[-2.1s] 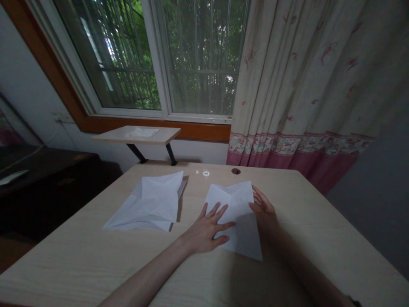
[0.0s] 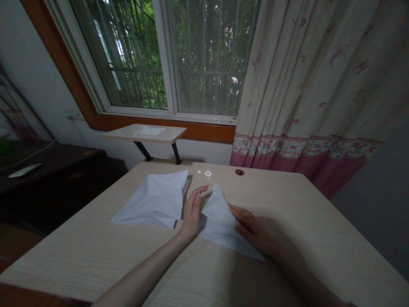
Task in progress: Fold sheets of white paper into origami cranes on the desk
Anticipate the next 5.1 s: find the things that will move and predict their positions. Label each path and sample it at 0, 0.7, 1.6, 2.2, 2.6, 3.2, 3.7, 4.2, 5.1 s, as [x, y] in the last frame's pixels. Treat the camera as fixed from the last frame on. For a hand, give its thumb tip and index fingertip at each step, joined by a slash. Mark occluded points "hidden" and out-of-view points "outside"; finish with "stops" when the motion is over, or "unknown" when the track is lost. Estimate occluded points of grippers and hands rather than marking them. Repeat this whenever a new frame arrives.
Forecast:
white origami paper sheet: [222, 223] [223, 225] [224, 226] [220, 216] [219, 215] [219, 215] [222, 217] [225, 225] [219, 241]
left hand: [198, 194]/[206, 191] [218, 210]/[224, 204] [222, 216]/[227, 209] [217, 213]/[219, 202] unknown
right hand: [237, 228]/[231, 210] [233, 231]/[226, 222] [237, 222]/[232, 220] [241, 228]/[236, 215] [250, 225]/[243, 214] [246, 225]/[241, 210] [244, 219]/[238, 216] [245, 216]/[239, 215] [250, 207]/[246, 198]

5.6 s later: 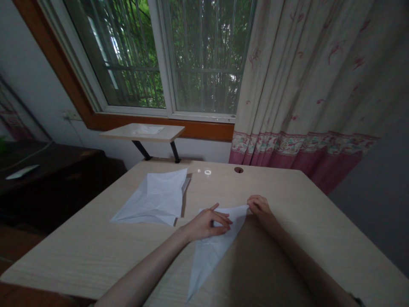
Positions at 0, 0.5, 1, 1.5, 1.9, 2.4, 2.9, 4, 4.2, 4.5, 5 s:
white origami paper sheet: [214, 241] [214, 241] [215, 241] [217, 241] [219, 239] [219, 231] [215, 216] [216, 212] stops
left hand: [229, 235]/[232, 231] [229, 235]/[231, 232] [223, 236]/[234, 229] [230, 239]/[236, 226] [232, 257]/[237, 222] [230, 250]/[233, 214] [224, 222]/[226, 206] [216, 208]/[218, 198] stops
right hand: [249, 201]/[247, 206] [248, 202]/[248, 205] [249, 206]/[243, 206] [244, 215]/[235, 206] [242, 217]/[234, 205] [242, 213]/[238, 200] [243, 210]/[238, 210] [237, 240]/[246, 241] [242, 235]/[246, 240] [242, 234]/[244, 240] [241, 228]/[244, 236]

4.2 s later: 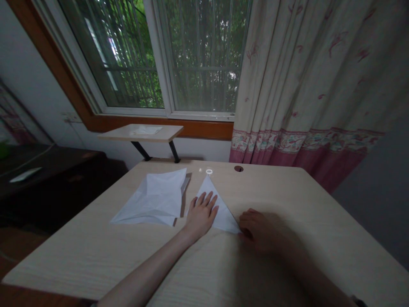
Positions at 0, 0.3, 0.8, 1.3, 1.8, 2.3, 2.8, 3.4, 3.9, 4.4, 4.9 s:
white origami paper sheet: [216, 211] [216, 210] [215, 209] [219, 215] [220, 217] [220, 218] [220, 217] [220, 217] [218, 215] [217, 213] [222, 211]
left hand: [216, 207]/[218, 197] [216, 207]/[218, 197] [216, 207]/[218, 197] [219, 210]/[222, 202] [219, 212]/[223, 202] [219, 212]/[222, 200] [216, 207]/[215, 197] [212, 205]/[218, 200] [207, 203]/[215, 197] [202, 197]/[206, 187] [208, 198]/[207, 186]
right hand: [242, 235]/[247, 239] [242, 233]/[244, 239] [241, 228]/[245, 235] [238, 220]/[230, 217] [236, 227]/[227, 215] [239, 254]/[228, 214] [234, 228]/[227, 215] [230, 248]/[226, 215] [236, 232]/[229, 219] [242, 220]/[234, 211] [248, 209]/[244, 195]

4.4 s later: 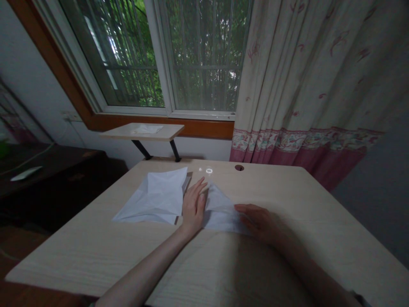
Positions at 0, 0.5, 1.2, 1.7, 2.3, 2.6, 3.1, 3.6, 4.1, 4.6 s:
white origami paper sheet: [219, 211] [223, 210] [232, 200] [232, 202] [232, 202] [232, 201] [231, 197] stops
left hand: [203, 196]/[207, 186] [209, 197]/[209, 185] [224, 214]/[225, 199] [223, 213]/[227, 203] [230, 231]/[232, 212] [228, 223]/[230, 220] [222, 210]/[225, 212] [220, 207]/[221, 210] [222, 209]/[222, 210] [226, 219]/[229, 212]
right hand: [243, 219]/[235, 209] [249, 208]/[245, 193] [254, 199]/[255, 184] [253, 208]/[240, 197] [245, 216]/[235, 210] [243, 217]/[235, 211] [244, 225]/[240, 208] [248, 210]/[249, 198] [251, 199]/[253, 202] [251, 199]/[259, 185]

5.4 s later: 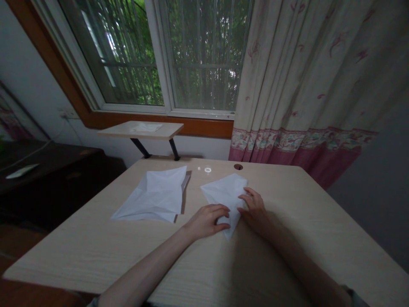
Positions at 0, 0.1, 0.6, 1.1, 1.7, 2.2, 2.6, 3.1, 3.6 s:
left hand: [230, 228]/[230, 220] [230, 227]/[231, 221] [229, 225]/[232, 214] [229, 225]/[237, 211] [229, 224]/[238, 213] [229, 224]/[236, 213] [229, 222]/[236, 211] stops
right hand: [240, 206]/[239, 199] [241, 207]/[238, 200] [242, 212]/[235, 199] [241, 212]/[235, 198] [244, 205]/[241, 199] [245, 205]/[248, 209] [245, 204]/[248, 208] [244, 204]/[247, 209] [244, 209]/[246, 214]

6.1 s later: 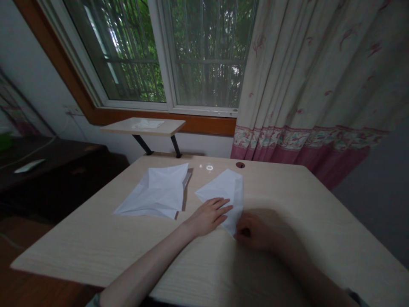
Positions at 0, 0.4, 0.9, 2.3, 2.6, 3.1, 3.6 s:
left hand: [227, 218]/[234, 209] [222, 212]/[232, 206] [223, 212]/[232, 203] [225, 208]/[222, 211] [220, 201]/[218, 203] [216, 196]/[216, 186] [219, 205]/[228, 202]
right hand: [238, 237]/[243, 241] [240, 213]/[235, 214] [244, 209]/[235, 199] [245, 204]/[241, 204] [244, 205]/[240, 203] [243, 204]/[240, 205] [243, 206]/[237, 205]

